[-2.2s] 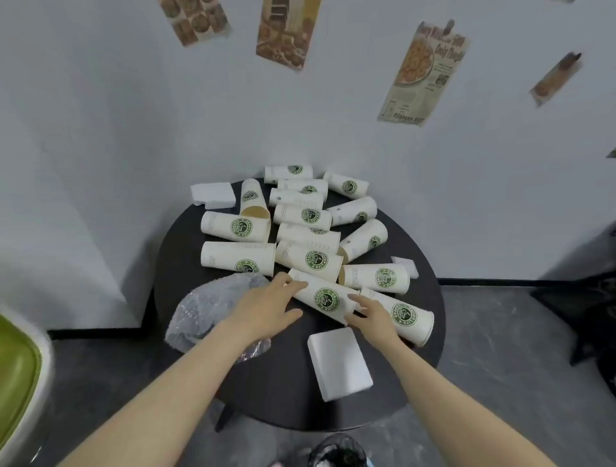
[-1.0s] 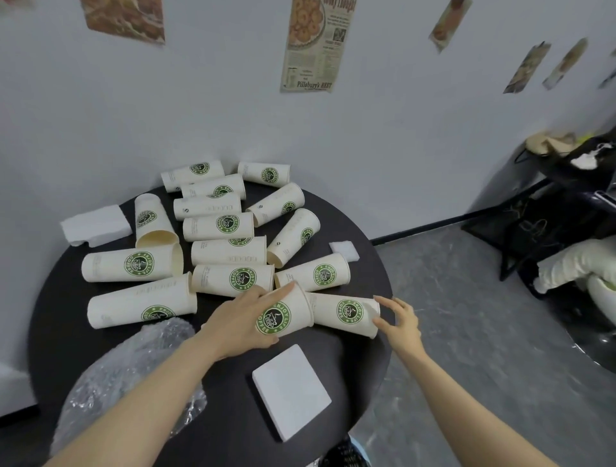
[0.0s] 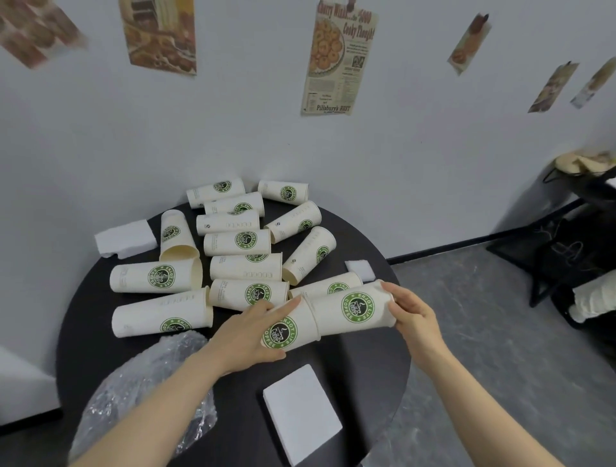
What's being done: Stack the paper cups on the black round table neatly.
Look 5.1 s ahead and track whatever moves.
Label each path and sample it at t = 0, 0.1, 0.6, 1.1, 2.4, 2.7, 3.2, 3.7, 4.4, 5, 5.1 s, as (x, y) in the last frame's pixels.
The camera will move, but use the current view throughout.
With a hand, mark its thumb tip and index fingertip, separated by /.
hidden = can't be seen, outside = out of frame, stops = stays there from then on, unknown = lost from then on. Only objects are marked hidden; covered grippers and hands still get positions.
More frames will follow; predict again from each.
white paper cup with green logo: (276, 334) (278, 334) (266, 341) (240, 338) (235, 347) (183, 368) (142, 383) (172, 360) (164, 382) (135, 405) (133, 406)
white paper cup with green logo: (352, 309) (344, 311) (306, 321) hidden hidden hidden hidden hidden hidden hidden hidden
white paper cup with green logo: (329, 287) (329, 287) (329, 287) (326, 295) (286, 317) hidden hidden hidden hidden hidden hidden
white paper cup with green logo: (249, 294) (249, 294) (249, 294) (249, 294) (249, 294) (249, 294) (251, 296) (278, 282) (261, 276) (228, 297) (223, 304)
left hand: (289, 350)/(298, 292) (292, 351)/(301, 292) (292, 353)/(292, 287) (268, 347)/(267, 285) (269, 356)/(261, 284) (244, 356)/(226, 286) (207, 358)/(185, 292) (231, 340)/(213, 276) (222, 341)/(197, 276) (207, 353)/(181, 285) (206, 354)/(180, 286)
right hand: (386, 305)/(380, 287) (372, 307)/(366, 288) (308, 314)/(303, 300) (346, 294)/(339, 282) (280, 316)/(272, 300) (261, 304)/(254, 288) (272, 308)/(265, 293) (309, 277)/(302, 254) (294, 263)/(284, 242) (244, 282)/(236, 263) (234, 291)/(225, 274)

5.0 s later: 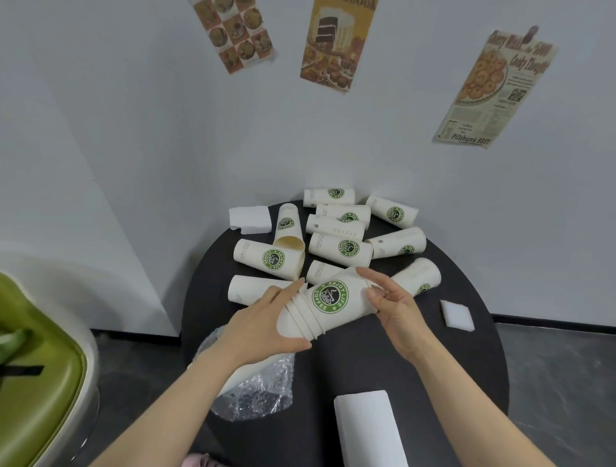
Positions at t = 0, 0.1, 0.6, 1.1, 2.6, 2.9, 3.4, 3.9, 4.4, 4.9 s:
white paper cup with green logo: (250, 361) (249, 361) (196, 360) (151, 337) (223, 310) (241, 306) (242, 297) (231, 295) (214, 298) (218, 307)
white paper cup with green logo: (261, 290) (261, 290) (261, 290) (268, 295) (310, 282) (316, 287) hidden hidden hidden hidden
white paper cup with green logo: (325, 272) (325, 272) (325, 272) (325, 272) (325, 272) (325, 272) (341, 280) (350, 282) (334, 274) (307, 279)
left hand: (312, 341)/(304, 274) (312, 342)/(303, 274) (265, 336)/(256, 271) (219, 320)/(217, 252) (289, 312)/(303, 248) (305, 308)/(319, 248) (297, 295)/(307, 245) (288, 295)/(299, 246) (276, 296)/(286, 240) (284, 308)/(298, 246)
right hand: (361, 290)/(355, 270) (348, 294)/(343, 276) (292, 298)/(291, 280) (295, 306)/(288, 289) (315, 280)/(312, 263) (314, 278)/(312, 266) (363, 298)/(362, 285) (378, 290)/(376, 273) (370, 276)/(365, 257) (305, 279)/(302, 263)

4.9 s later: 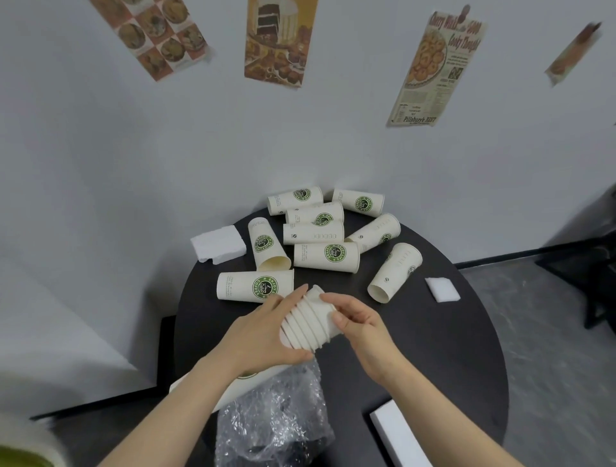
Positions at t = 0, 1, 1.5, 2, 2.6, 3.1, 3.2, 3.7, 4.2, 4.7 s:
white paper cup with green logo: (243, 379) (307, 334) (313, 343) (280, 367) (199, 433) (184, 428) (181, 418) (156, 395) (176, 368) (186, 358)
white paper cup with green logo: (396, 272) (389, 268) (398, 279) (399, 273) (308, 332) (268, 342) hidden hidden hidden hidden
white paper cup with green logo: (255, 286) (255, 286) (255, 286) (255, 286) (255, 286) (255, 286) (255, 286) (258, 287) (288, 278) (294, 281)
left hand: (316, 355)/(308, 280) (357, 301)/(338, 248) (363, 310)/(343, 256) (345, 330)/(327, 266) (289, 386)/(276, 301) (276, 373)/(260, 297) (267, 362)/(251, 290) (237, 340)/(217, 281) (247, 324)/(233, 269) (258, 318)/(245, 263)
right hand: (328, 316)/(321, 300) (397, 260)/(390, 245) (421, 272)/(411, 263) (433, 261)/(424, 247) (318, 321)/(310, 305) (263, 341)/(260, 308) (271, 316)/(268, 293) (284, 296)/(274, 279) (319, 273)/(311, 254) (319, 266)/(314, 249)

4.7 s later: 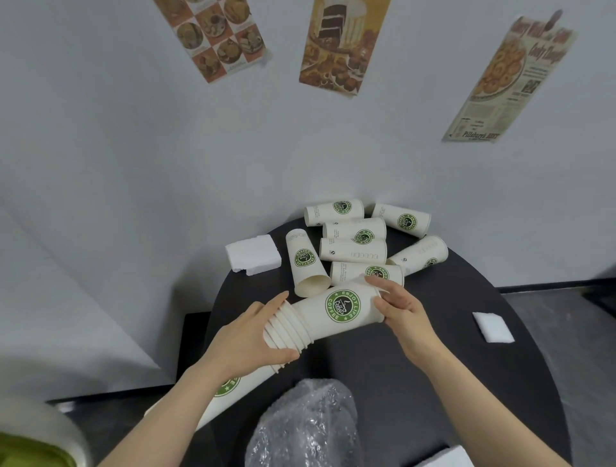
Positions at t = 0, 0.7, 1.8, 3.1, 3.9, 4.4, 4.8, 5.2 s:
white paper cup with green logo: (221, 391) (233, 403) (225, 400) (213, 412) (234, 407) (250, 372) (260, 343) (266, 340)
white paper cup with green logo: (337, 309) (320, 325) hidden hidden hidden hidden hidden hidden
white paper cup with green logo: (306, 262) (306, 262) (306, 262) (335, 298) (338, 317) (334, 314) (344, 306) hidden
left hand: (300, 352)/(288, 286) (313, 366)/(302, 295) (303, 351)/(285, 290) (297, 361)/(279, 296) (321, 364)/(304, 294) (338, 345)/(324, 281) (349, 329)/(336, 272) (347, 323)/(336, 268)
right hand: (370, 299)/(365, 279) (328, 326)/(319, 309) (311, 303)/(308, 282) (364, 306)/(371, 280) (364, 315)/(359, 296) (341, 325)/(331, 308) (346, 310)/(342, 291) (400, 287)/(401, 269)

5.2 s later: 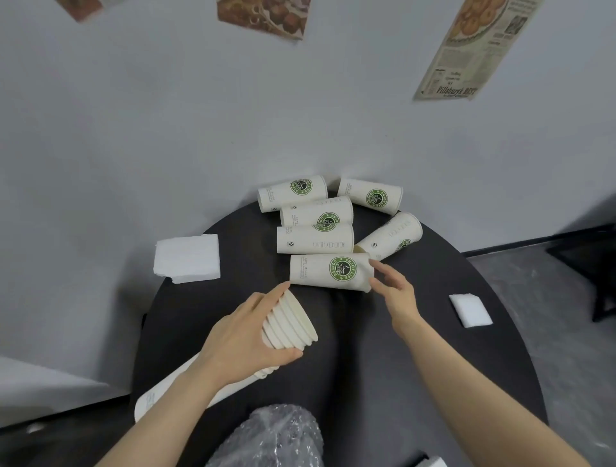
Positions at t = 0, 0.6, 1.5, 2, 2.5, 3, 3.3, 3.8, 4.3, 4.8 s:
white paper cup with green logo: (193, 387) (194, 391) outside outside (254, 446) (370, 412) (370, 412) (376, 412) (263, 465) (173, 456)
white paper cup with green logo: (332, 271) (341, 281) (353, 396) (366, 464) (416, 322) hidden hidden hidden hidden hidden
white paper cup with green logo: (391, 237) (391, 237) (391, 237) (391, 237) (391, 237) (390, 239) (383, 242) (424, 244) (444, 252) (349, 287)
left hand: (303, 346)/(287, 274) (304, 348)/(290, 276) (278, 456)/(259, 337) outside/(300, 360) (412, 364)/(378, 276) (428, 322)/(380, 259) (416, 322)/(368, 264) (442, 329)/(399, 263) (386, 353)/(346, 262) (316, 361)/(286, 268)
right hand: (369, 281)/(369, 261) (375, 291)/(370, 270) (430, 384)/(422, 345) (429, 433)/(414, 369) (414, 333)/(400, 284) (418, 236)/(411, 219) (406, 240)/(397, 225) (460, 245)/(457, 221) (526, 248)/(509, 213) (383, 288)/(368, 252)

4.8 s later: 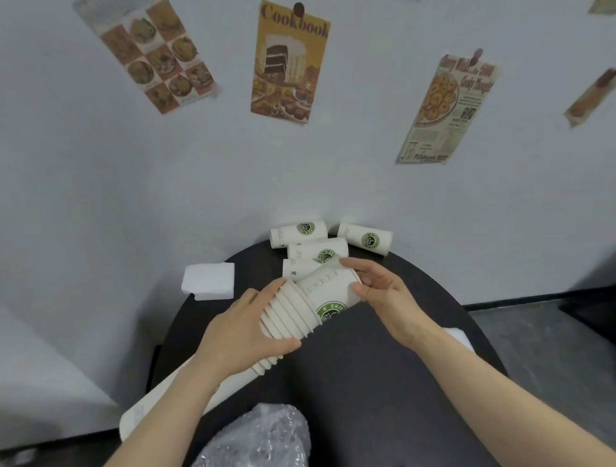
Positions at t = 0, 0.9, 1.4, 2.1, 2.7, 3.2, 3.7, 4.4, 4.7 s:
white paper cup with green logo: (193, 395) (219, 352) (214, 354) (215, 360) (201, 361) (205, 359) (211, 348) (220, 348) (222, 354)
white paper cup with green logo: (301, 268) (315, 272) (329, 275) (345, 284) (310, 292) (309, 305) hidden hidden hidden
white paper cup with green logo: (319, 250) (319, 250) (319, 250) (319, 250) (319, 250) (319, 250) (319, 250) (324, 260) (345, 273)
left hand: (301, 340)/(283, 273) (289, 323)/(274, 269) (292, 327)/(280, 272) (297, 332)/(286, 275) (292, 333)/(278, 273) (304, 331)/(290, 277) (300, 316)/(285, 268) (308, 321)/(291, 277) (314, 330)/(300, 282)
right hand: (350, 286)/(341, 262) (342, 281)/(337, 264) (351, 276)/(351, 260) (372, 278)/(367, 260) (318, 296)/(309, 280) (311, 306)/(300, 291) (342, 269)/(340, 254) (347, 267)/(342, 252) (372, 274)/(366, 255)

